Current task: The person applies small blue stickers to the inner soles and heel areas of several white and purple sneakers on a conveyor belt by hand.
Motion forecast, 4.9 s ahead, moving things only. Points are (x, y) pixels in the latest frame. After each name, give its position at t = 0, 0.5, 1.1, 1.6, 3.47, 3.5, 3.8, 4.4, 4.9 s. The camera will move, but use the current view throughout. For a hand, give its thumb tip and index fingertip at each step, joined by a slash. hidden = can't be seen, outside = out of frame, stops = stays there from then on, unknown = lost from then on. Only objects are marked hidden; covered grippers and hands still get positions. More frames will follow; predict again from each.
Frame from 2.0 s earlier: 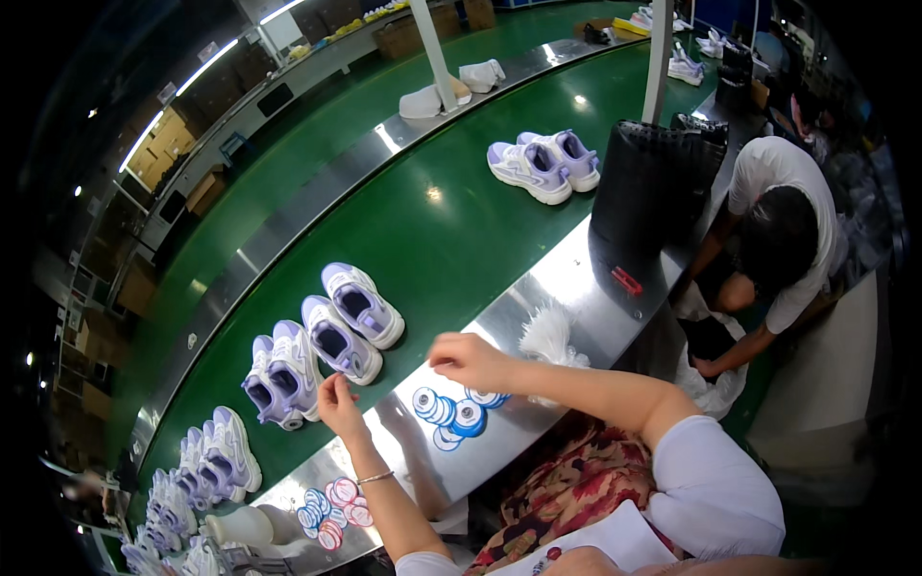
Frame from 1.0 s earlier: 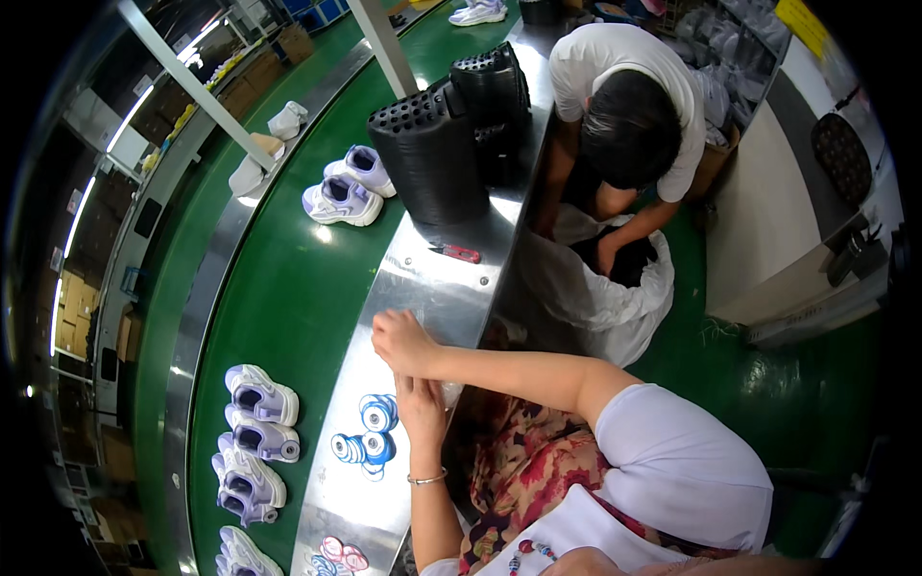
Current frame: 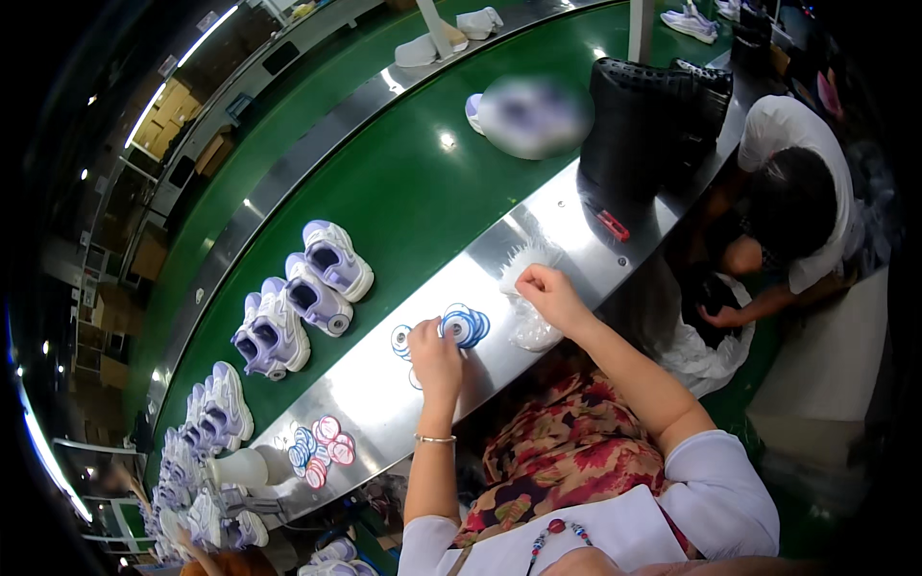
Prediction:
round blue and white tag: hidden (455, 325) (446, 323) (436, 321) hidden hidden (478, 329) (492, 243) hidden
white and purple sneaker: (507, 124) (507, 124) (507, 124) (507, 124) (507, 124) (507, 124) (507, 124) (507, 124) (474, 140)
thin plastic tag fastener: (519, 284) (501, 292) (494, 299) (481, 298) (476, 311) (477, 309) (475, 304) (487, 258) hidden
left hand: (450, 333)/(437, 321) (451, 326)/(440, 318) (436, 323)/(434, 323) (426, 323)/(425, 327) (476, 316)/(479, 313) (476, 317)/(479, 312) (468, 309)/(474, 307) (481, 261)/(480, 259) (491, 224)/(487, 220)
right hand: (517, 285)/(520, 289) (502, 300)/(503, 300) (494, 305)/(493, 305) (482, 303)/(483, 300) (486, 308)/(492, 311) (486, 309)/(492, 311) (487, 313)/(488, 312) (499, 263)/(501, 259) (503, 153)/(503, 155)

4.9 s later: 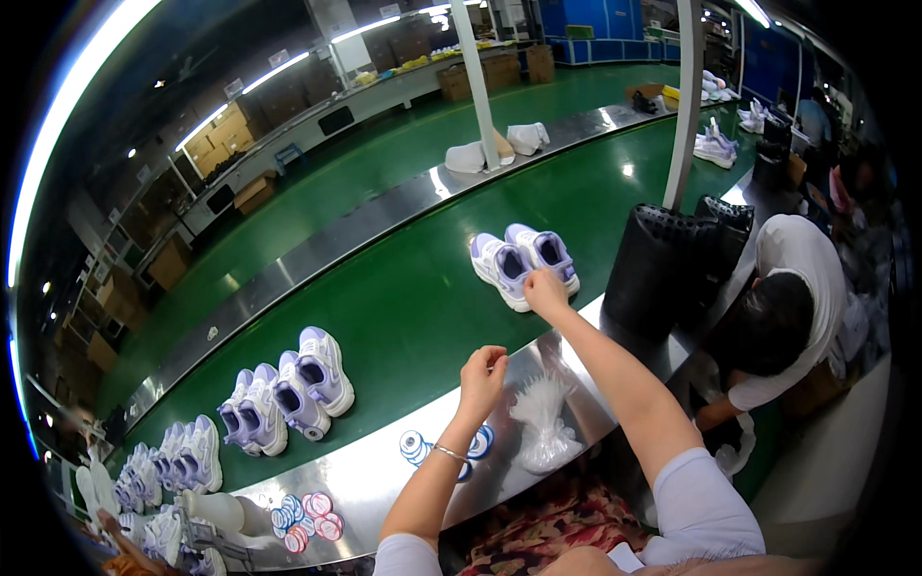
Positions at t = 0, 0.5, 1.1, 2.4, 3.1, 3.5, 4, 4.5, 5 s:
thin plastic tag fastener: hidden hidden (503, 301) (490, 298) (483, 306) (482, 307) (480, 310) (477, 312) (474, 316)
left hand: (504, 357)/(501, 352) (495, 318)/(498, 313) (494, 304)/(495, 307) (488, 301)/(489, 302) (486, 306)/(482, 302) (487, 308)/(482, 304) (483, 313)/(477, 302) (479, 314)/(473, 305) (476, 318)/(470, 310)
right hand: (526, 285)/(526, 287) (534, 298)/(534, 298) (512, 301)/(512, 301) (491, 296)/(493, 294) (485, 304)/(492, 305) (485, 305)/(491, 305) (484, 310)/(489, 310) (478, 316)/(480, 316) (476, 321)/(479, 320)

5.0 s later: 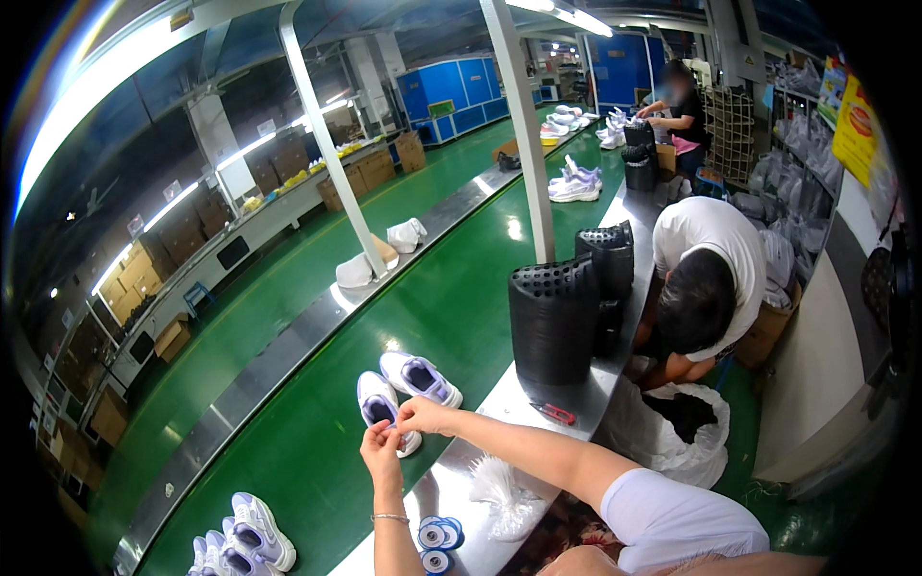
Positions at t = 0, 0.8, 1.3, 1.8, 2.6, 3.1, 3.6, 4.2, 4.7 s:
bag of white plastic fasteners: (506, 498) (506, 498) (506, 493) (501, 481) (499, 482) (495, 479) (490, 482) (500, 474) hidden
left hand: (396, 429)/(389, 423) (379, 462)/(380, 463) (486, 516)/(481, 510) (524, 511)/(510, 497) (501, 493)/(480, 483) (498, 492)/(475, 481) (494, 481)/(475, 476) (471, 474)/(449, 472) (352, 504)/(342, 504)
right hand: (398, 432)/(401, 430) (480, 462)/(479, 459) (526, 465)/(527, 463) (516, 454)/(511, 447) (523, 458)/(521, 461) (504, 452)/(503, 456) (657, 399)/(654, 404) (888, 322)/(892, 323) unknown

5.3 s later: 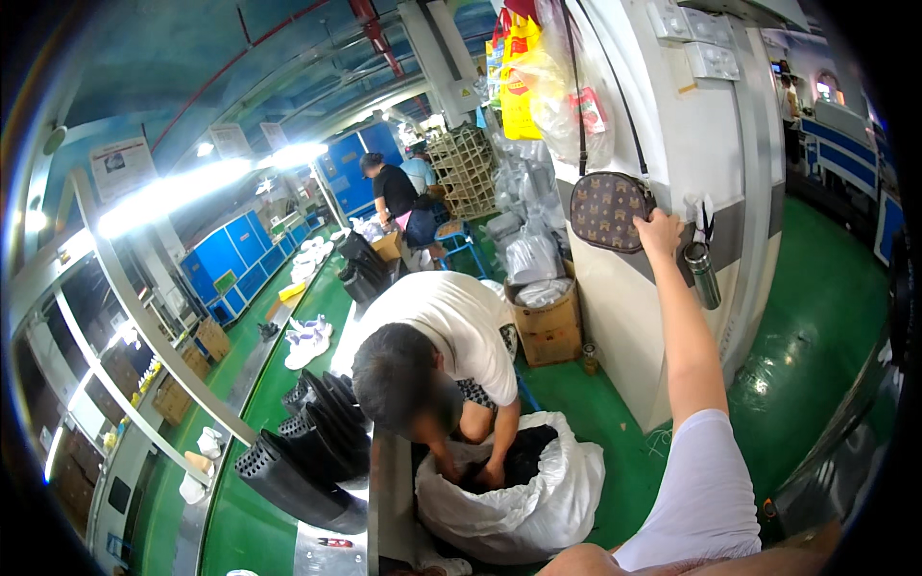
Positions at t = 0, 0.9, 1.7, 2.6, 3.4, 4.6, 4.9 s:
brown patterned handbag: (612, 212) (646, 207) (645, 216) (646, 214) (605, 196) (622, 205) (627, 206)
right hand: (639, 219)/(656, 221) (625, 227)/(628, 195) (639, 191)/(637, 179) (652, 168)/(656, 170) (640, 205)/(636, 205) (629, 217)/(624, 213) (628, 223)/(620, 219)

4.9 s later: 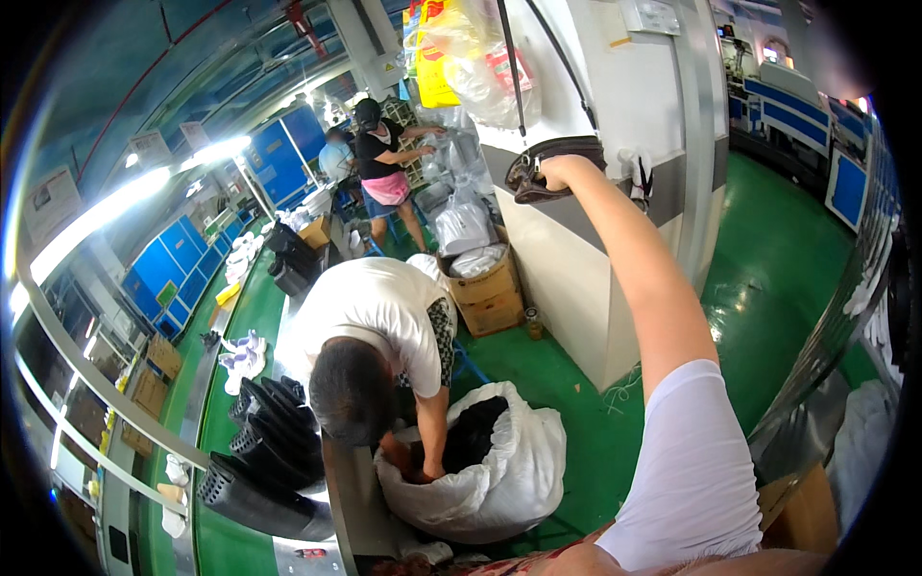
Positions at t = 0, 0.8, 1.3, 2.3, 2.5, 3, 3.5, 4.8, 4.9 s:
brown patterned handbag: (552, 168) (541, 173) (533, 174) (574, 165) (571, 164) (564, 167) (552, 172) (505, 232) (505, 232)
right hand: (554, 186)/(546, 183) (559, 190)/(541, 185) (530, 185)/(520, 183) (552, 179)/(553, 178) (552, 178)/(553, 177) (552, 174)/(553, 169) (558, 157)/(548, 153) (340, 548)/(331, 553) (339, 551)/(329, 554)

